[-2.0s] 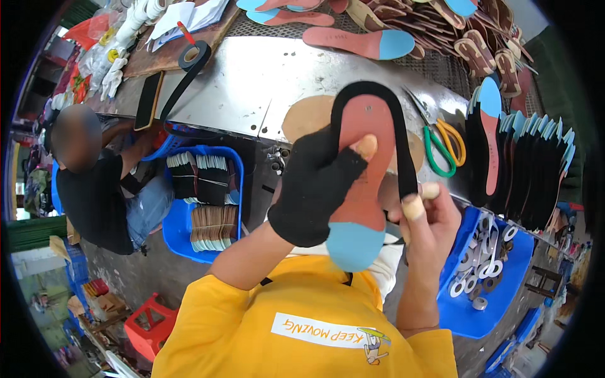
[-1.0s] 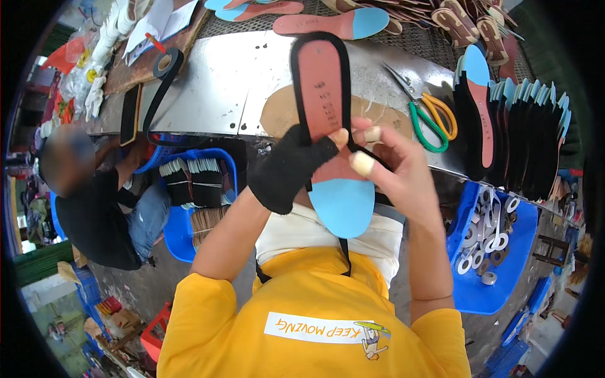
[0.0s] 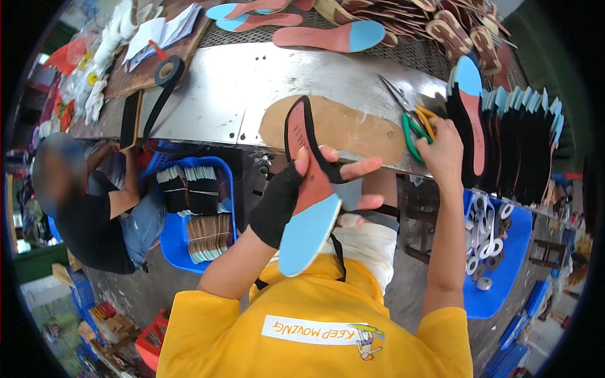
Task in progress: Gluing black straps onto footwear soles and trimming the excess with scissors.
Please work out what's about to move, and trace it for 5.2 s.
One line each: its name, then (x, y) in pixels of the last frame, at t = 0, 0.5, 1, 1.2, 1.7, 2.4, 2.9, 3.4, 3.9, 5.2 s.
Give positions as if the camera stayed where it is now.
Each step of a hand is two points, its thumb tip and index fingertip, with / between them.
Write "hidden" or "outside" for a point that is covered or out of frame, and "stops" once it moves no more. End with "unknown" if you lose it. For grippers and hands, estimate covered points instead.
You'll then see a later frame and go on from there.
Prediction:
pink and blue insole: (310, 187) (300, 154) (309, 155) (317, 156) (344, 154) (361, 186) (376, 165) (360, 166) (373, 151) (465, 110)
scissors with green and yellow handles: (412, 117) (373, 214) (405, 171) (404, 141) (416, 122) stops
black edging strap: (306, 102) (259, 101) (267, 85) (275, 76) (355, 66) (400, 125) (401, 135) (389, 109) (393, 102) (453, 132)
left hand: (298, 151)/(336, 145) (280, 129)/(300, 126) (305, 137)/(317, 132) (336, 157)/(336, 141) (344, 133)/(347, 132) (363, 184)/(366, 170) (367, 180)/(373, 161) (354, 168)/(350, 136) (356, 189)/(341, 179) (328, 154)/(327, 140)
right hand: (425, 141)/(431, 126) (355, 248)/(372, 213) (392, 191)/(408, 186) (401, 159)/(409, 154) (357, 170)/(375, 173) (361, 137)/(376, 102) (396, 111)/(404, 125) (389, 126)/(386, 122) (366, 136)/(412, 81) (452, 139)/(465, 121)

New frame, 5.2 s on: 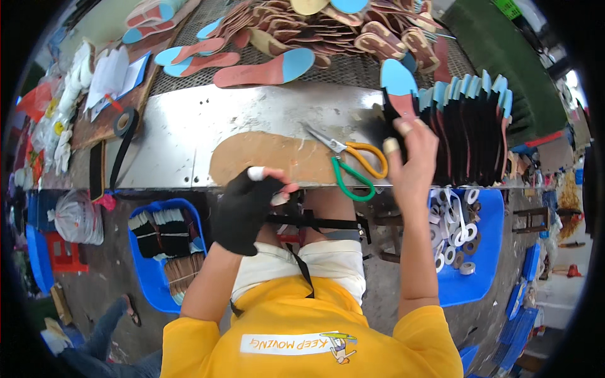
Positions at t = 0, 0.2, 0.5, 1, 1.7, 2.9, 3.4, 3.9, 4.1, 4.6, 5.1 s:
pink and blue insole: (265, 72) (265, 72) (265, 72) (265, 72) (270, 83) (264, 162) (250, 158) (263, 157) (266, 156) (270, 162) (283, 164)
black edging strap: (395, 137) (410, 151) stops
black edging strap: hidden (305, 163) (310, 158) (396, 220) (366, 242) (326, 203) (304, 191) (318, 181) (302, 145) (305, 158) (330, 164)
left hand: (271, 184)/(269, 170) (286, 174)/(288, 170) (297, 179)/(298, 176) (252, 278)/(261, 264) (268, 77)/(270, 59) (258, 153)/(251, 138) (261, 153)/(253, 139) (256, 149)/(263, 138) (256, 150)/(270, 138) (278, 148)/(279, 135) (291, 157)/(299, 150)
right hand: (391, 145)/(401, 125) (347, 166)/(353, 141) (312, 181)/(304, 150) (575, 157)/(571, 150) (380, 188)/(378, 173) (317, 143)/(315, 133) (278, 144)/(277, 134) (285, 140)/(286, 137) (303, 151)/(303, 145) (318, 163)/(318, 155) (343, 174)/(344, 165)

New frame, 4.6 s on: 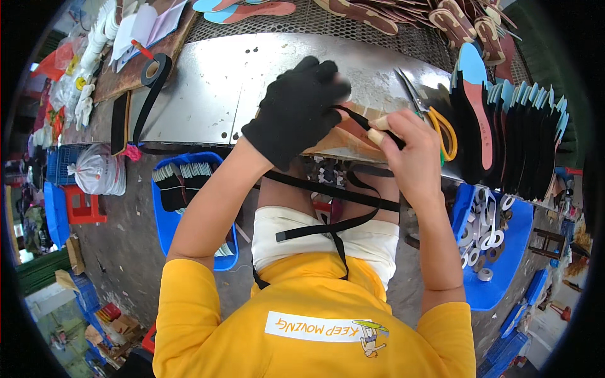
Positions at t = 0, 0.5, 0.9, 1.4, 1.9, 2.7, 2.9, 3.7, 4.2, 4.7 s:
pink and blue insole: (336, 128) (362, 134) (357, 131) (324, 206) (369, 193) (345, 160) (332, 164) (289, 199) (275, 161) (292, 156)
scissors with green and yellow handles: (426, 115) (426, 115) (426, 115) (426, 115) (426, 115) (426, 115) (426, 115) (420, 115) (382, 191) (416, 151)
black edging strap: (369, 128) (394, 139) (396, 153) (381, 127) (365, 79) (330, 42) (306, 44) (284, 91) (257, 98) (246, 63)
left hand: (338, 111)/(342, 96) (351, 125)/(362, 117) (380, 150)/(383, 128) (351, 196)/(356, 166) (360, 132)/(360, 113) (351, 145)/(365, 131) (334, 132)/(353, 131) (289, 137)/(321, 134) (270, 126)/(292, 112) (306, 133)/(313, 124)
right hand: (381, 136)/(383, 127) (405, 153)/(408, 143) (398, 156)/(400, 147) (446, 187)/(440, 178) (383, 183)/(395, 170) (373, 172)/(372, 148) (392, 176)/(392, 154) (431, 144)/(437, 127) (362, 225)/(386, 193) (414, 167)/(425, 161)

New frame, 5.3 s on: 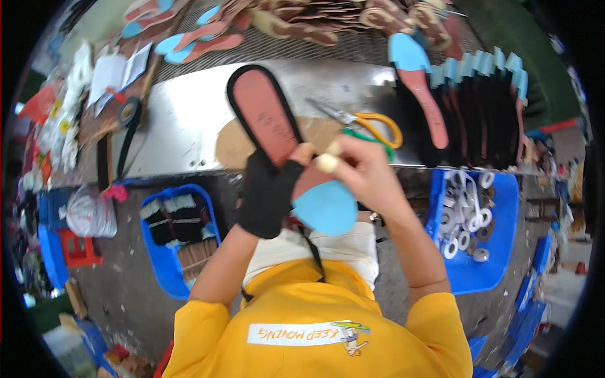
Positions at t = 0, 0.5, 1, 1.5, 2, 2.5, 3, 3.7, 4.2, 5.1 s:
pink and blue insole: (295, 156) (281, 153) (327, 184) (347, 206) (314, 159) (318, 171) (314, 170) (418, 86) stops
black edging strap: (268, 73) (271, 76) (344, 109) (378, 103) (308, 86) (342, 102) (331, 100) (416, 118) (418, 126) (418, 126)
black edging strap: hidden hidden hidden hidden hidden hidden hidden (275, 178) (270, 124) (329, 144)
left hand: (305, 151)/(302, 147) (287, 140)/(283, 130) (323, 177)/(323, 158) (320, 193)/(341, 182) (319, 171)/(306, 136) (304, 211)/(308, 185) (297, 213)/(298, 176) (228, 160)/(261, 134) (267, 122)/(272, 117) (202, 44)/(201, 30)
right hand: (318, 163)/(329, 165) (317, 187)/(327, 176) (341, 108)/(346, 118) (376, 96)/(356, 85) (344, 144)/(340, 143) (335, 118)/(351, 95) (309, 141)/(325, 88) (440, 108)/(447, 94) (341, 134)/(345, 105) (322, 132)/(321, 135)

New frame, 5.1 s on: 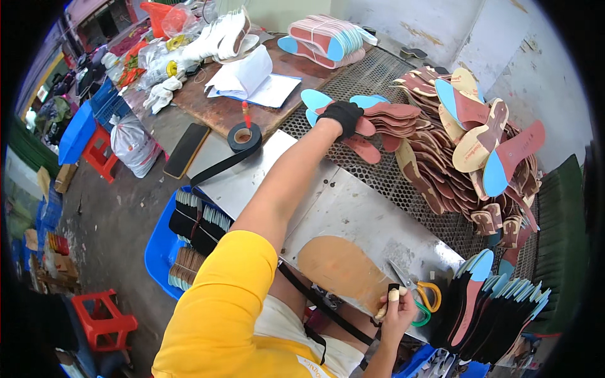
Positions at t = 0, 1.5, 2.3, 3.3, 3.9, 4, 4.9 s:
pink and blue insole: (338, 112) (359, 290) (348, 284) (355, 291) (357, 298) (358, 299) (361, 337)
black edging strap: (389, 302) (399, 305) (374, 287) (384, 306) (393, 314) (393, 319) (402, 285)
left hand: (349, 126)/(355, 112) (345, 270)/(352, 258) (348, 272)/(353, 266) (370, 289)/(380, 282) (371, 304)/(380, 298) (373, 307)/(381, 300) (372, 320)/(377, 312)
right hand: (391, 291)/(389, 291) (402, 303)/(403, 295) (368, 279)/(372, 273) (384, 305)/(388, 299) (392, 317)/(397, 312) (388, 320)/(394, 316) (377, 342)/(379, 340)

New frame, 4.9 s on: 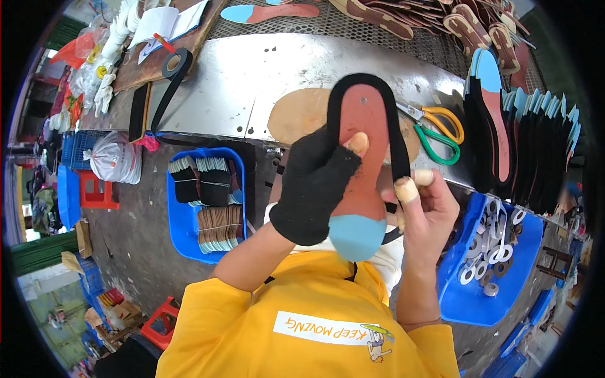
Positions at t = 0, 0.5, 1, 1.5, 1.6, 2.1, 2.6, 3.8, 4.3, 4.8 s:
pink and blue insole: (360, 170) (361, 157) (346, 146) (338, 156) (339, 166) (286, 193) (298, 214) (359, 176) (370, 192) (391, 163)
scissors with green and yellow handles: (423, 123) (423, 123) (423, 123) (423, 123) (423, 123) (422, 138) (362, 243) (437, 152) stops
black edging strap: (381, 84) (372, 64) (348, 49) (318, 62) (325, 72) (256, 129) (271, 157) (381, 84) (413, 121) (429, 97)
left hand: (365, 142)/(370, 134) (362, 121)/(369, 122) (360, 142)/(371, 131) (343, 137)/(354, 135) (342, 146)/(354, 143) (272, 166)/(284, 162) (286, 190)/(297, 185) (357, 159)/(359, 146) (371, 184)/(371, 163) (377, 193)/(387, 152)
right hand: (396, 184)/(399, 181) (387, 171)/(398, 161) (380, 184)/(385, 154) (401, 181)/(395, 177) (409, 168)/(402, 163) (430, 169)/(433, 148) (350, 264)/(370, 240) (368, 176)/(390, 182) (382, 129)/(392, 102) (431, 112)/(429, 119)

